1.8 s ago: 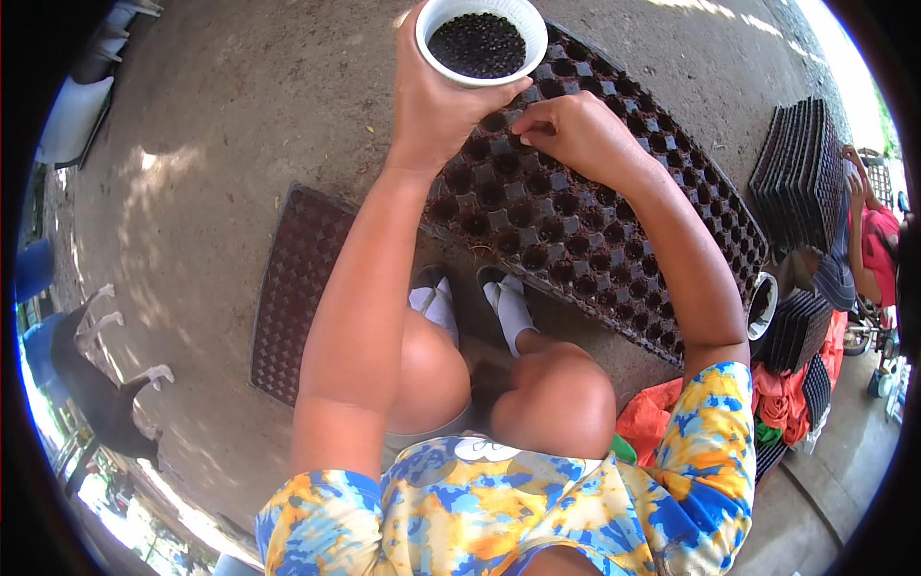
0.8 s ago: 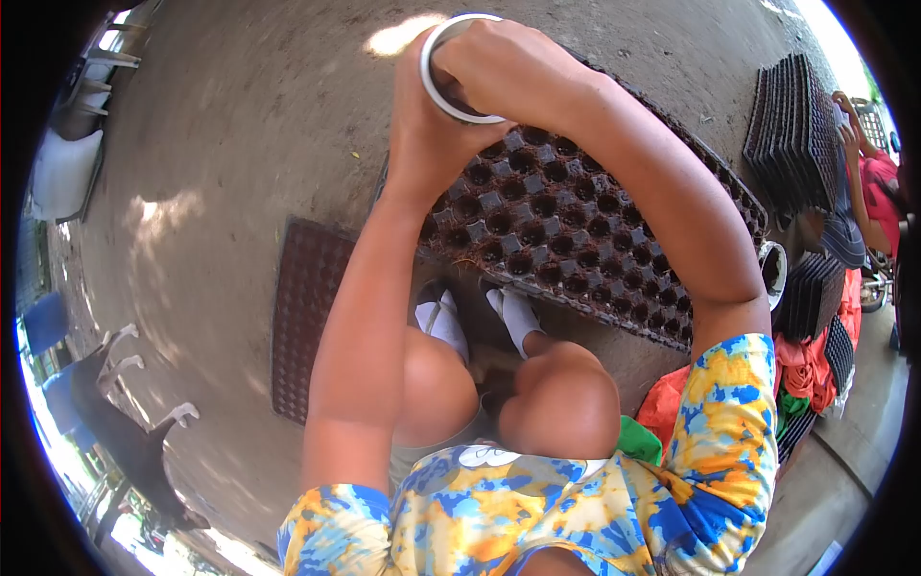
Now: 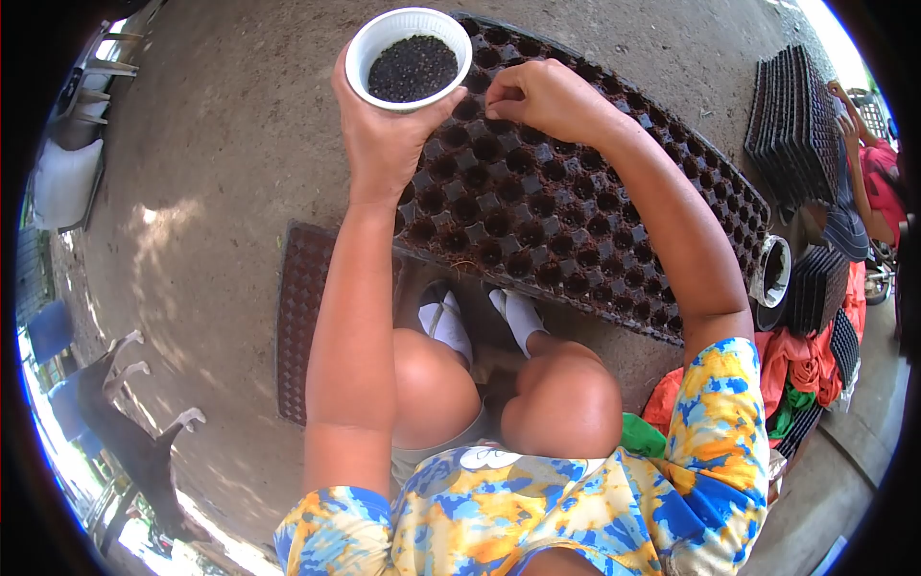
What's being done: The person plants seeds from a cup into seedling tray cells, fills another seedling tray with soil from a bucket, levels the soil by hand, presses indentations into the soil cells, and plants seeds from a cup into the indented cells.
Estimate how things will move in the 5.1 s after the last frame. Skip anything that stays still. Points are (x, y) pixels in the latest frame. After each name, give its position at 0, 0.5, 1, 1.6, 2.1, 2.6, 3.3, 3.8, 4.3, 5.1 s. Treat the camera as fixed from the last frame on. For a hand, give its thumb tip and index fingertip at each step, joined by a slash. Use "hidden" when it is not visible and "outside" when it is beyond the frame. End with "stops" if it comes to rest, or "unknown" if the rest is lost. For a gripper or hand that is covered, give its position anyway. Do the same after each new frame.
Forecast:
white plastic cup of seeds: (409, 62) (411, 62) (411, 62) (422, 62) (451, 75) (424, 65) (452, 70) (429, 68) (428, 65) (443, 73)
left hand: (465, 89)/(377, 38) (465, 92)/(376, 37) (465, 95)/(376, 37) (475, 99)/(389, 34) (501, 114)/(424, 35) (476, 105)/(387, 35) (503, 115)/(437, 31) (481, 108)/(395, 35) (482, 105)/(393, 32) (495, 119)/(431, 37)
right hand: (493, 111)/(493, 99) (502, 89)/(499, 80) (510, 84)/(507, 74) (516, 35)/(518, 28) (451, 55)/(452, 49) (516, 67)/(517, 63) (465, 79)/(463, 73) (524, 30)/(526, 32) (519, 65)/(521, 65) (450, 88)/(444, 85)

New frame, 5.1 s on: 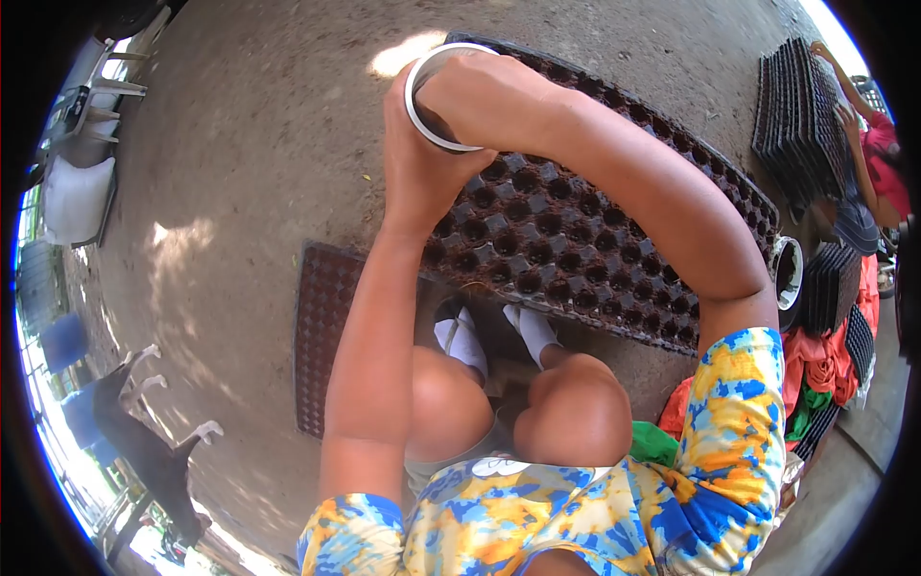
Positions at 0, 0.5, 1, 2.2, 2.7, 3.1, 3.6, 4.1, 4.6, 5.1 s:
white plastic cup of seeds: (443, 99) (416, 95) (408, 96) (425, 99) (420, 100) (403, 96) (394, 95) (392, 95) (392, 96) (415, 102)
left hand: (497, 142)/(428, 63) (470, 131)/(378, 69) (463, 130)/(369, 69) (484, 140)/(401, 65) (470, 133)/(387, 69) (456, 127)/(368, 73) (448, 124)/(357, 73) (449, 123)/(357, 72) (448, 124)/(358, 74) (473, 133)/(395, 64)
right hand: (451, 114)/(445, 111) (492, 41)/(492, 43) (490, 42)/(490, 42) (436, 116)/(431, 110) (437, 68)/(424, 60) (489, 62)/(486, 55) (478, 91)/(475, 84) (475, 96)/(471, 86) (476, 113)/(474, 103) (418, 100)/(418, 97)

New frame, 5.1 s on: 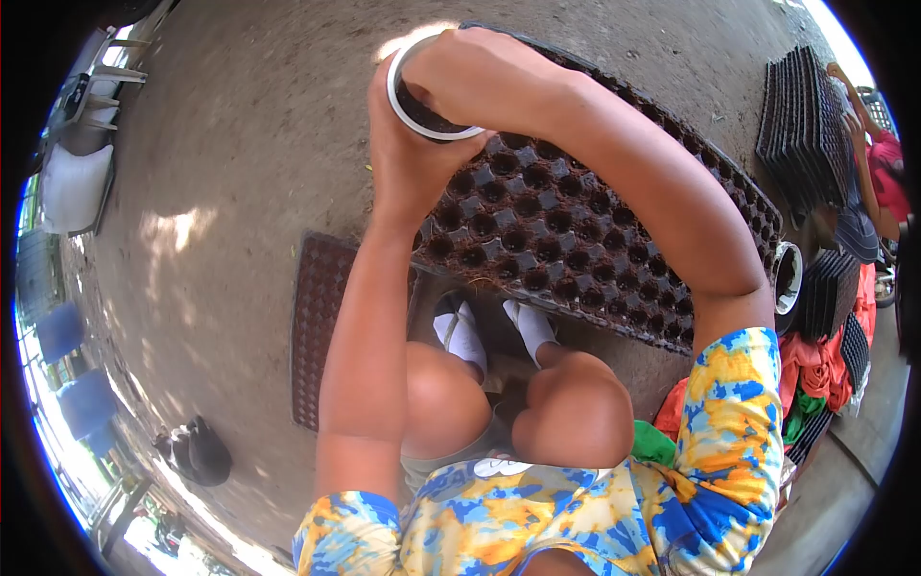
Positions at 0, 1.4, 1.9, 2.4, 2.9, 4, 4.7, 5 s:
white plastic cup of seeds: (430, 91) (391, 85) (394, 84) (417, 87) (442, 92) (388, 86) (425, 93) (391, 90)
left hand: (488, 125)/(411, 50) (445, 112)/(352, 65) (449, 111)/(355, 63) unknown
right hand: (432, 88)/(433, 86) (480, 149)/(464, 140) (468, 150)/(469, 140) (465, 154)/(468, 148) (438, 98)/(435, 92) (463, 203)/(453, 192) (429, 98)/(430, 98) (435, 238)/(428, 229)

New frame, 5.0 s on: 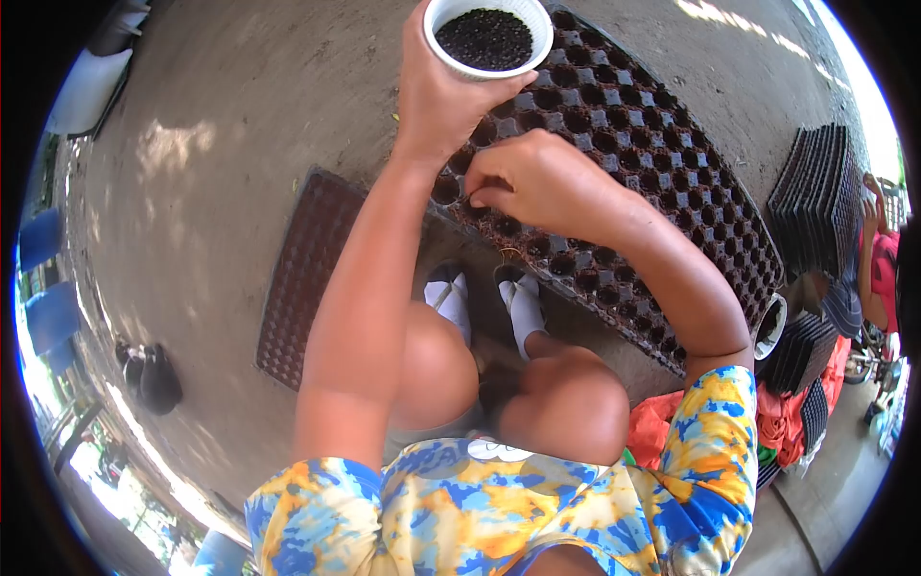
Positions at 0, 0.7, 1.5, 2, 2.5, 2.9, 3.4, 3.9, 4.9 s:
white plastic cup of seeds: (488, 33) (492, 33) (496, 44) (446, 25) (460, 25) (456, 26) (500, 45) (487, 41) (505, 42)
left hand: (533, 72)/outside (537, 74)/outside (545, 84)/outside (496, 56)/outside (507, 59)/outside (506, 59)/outside (546, 93)/outside (531, 78)/outside (546, 89)/outside
right hand: (484, 195)/(478, 184) (486, 203)/(479, 191) (511, 55)/(510, 55) (455, 183)/(446, 176) (455, 185)/(446, 178) (474, 159)/(468, 151) (480, 39)/(480, 34) (498, 42)/(498, 42) (495, 56)/(496, 54)

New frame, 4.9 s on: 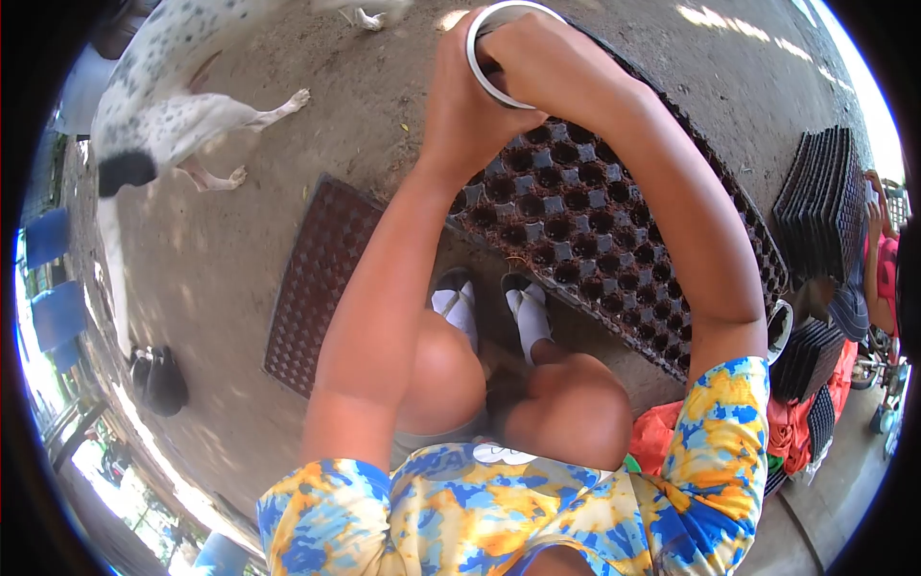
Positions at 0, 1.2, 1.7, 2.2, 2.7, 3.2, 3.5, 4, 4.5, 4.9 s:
white plastic cup of seeds: (508, 56) (446, 40) (449, 42) (499, 58) (444, 45) (490, 56) (438, 44) (460, 45) (477, 49) (456, 47)
left hand: (548, 101)/(494, 8) (487, 71)/(413, 11) (493, 71)/(422, 9) (539, 97)/(480, 10) (495, 76)/(418, 15) (541, 102)/(482, 15) (489, 71)/(412, 14) (508, 80)/(437, 10) (520, 90)/(451, 16) (500, 82)/(431, 16)
right hand: (498, 70)/(499, 67) (495, 134)/(490, 126) (501, 129)/(488, 127) (463, 61)/(463, 52) (517, 95)/(516, 86) (485, 66)/(488, 64) (515, 85)/(510, 80) (536, 30)/(538, 28) (514, 31)/(501, 26) (547, 49)/(538, 46)

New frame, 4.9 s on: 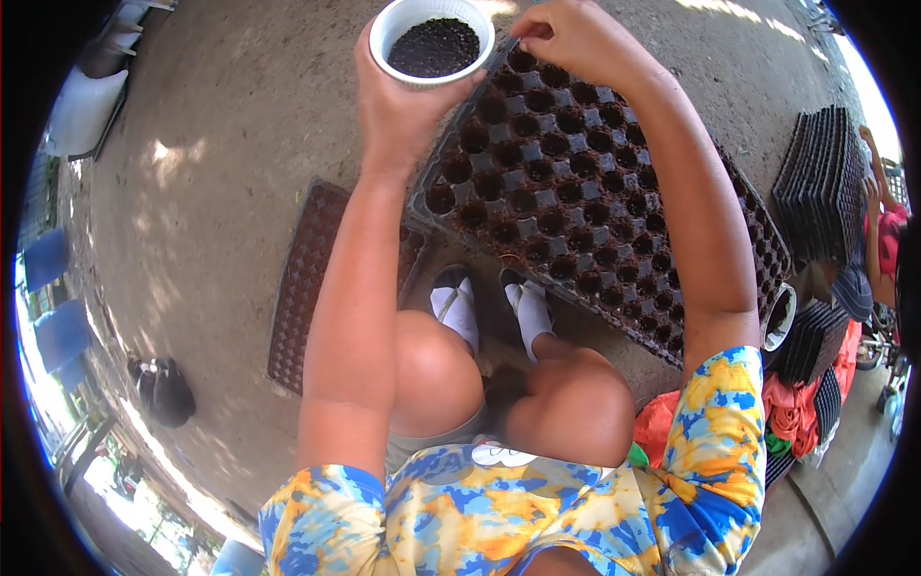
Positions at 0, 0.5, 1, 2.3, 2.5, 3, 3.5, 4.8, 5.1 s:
white plastic cup of seeds: (433, 42) (477, 49) (436, 43) (452, 33) (454, 32) (461, 30) (539, 41) (684, 417) (684, 417)
left hand: (482, 74)/(405, 12) (523, 88)/(456, 6) (487, 74)/(411, 12) (504, 77)/(411, 3) (502, 75)/(410, 3) (511, 76)/(420, 2) (590, 109)/outside (744, 222)/(760, 178) (742, 228)/(762, 183)
right hand: (530, 37)/(521, 34) (476, 33)/(471, 33) (525, 41)/(516, 39) (540, 25)/(537, 22) (544, 23)/(540, 20) (563, 6)/(556, 8) (589, 15)/(582, 8) (693, 384)/(705, 383) (760, 331)/(760, 327)

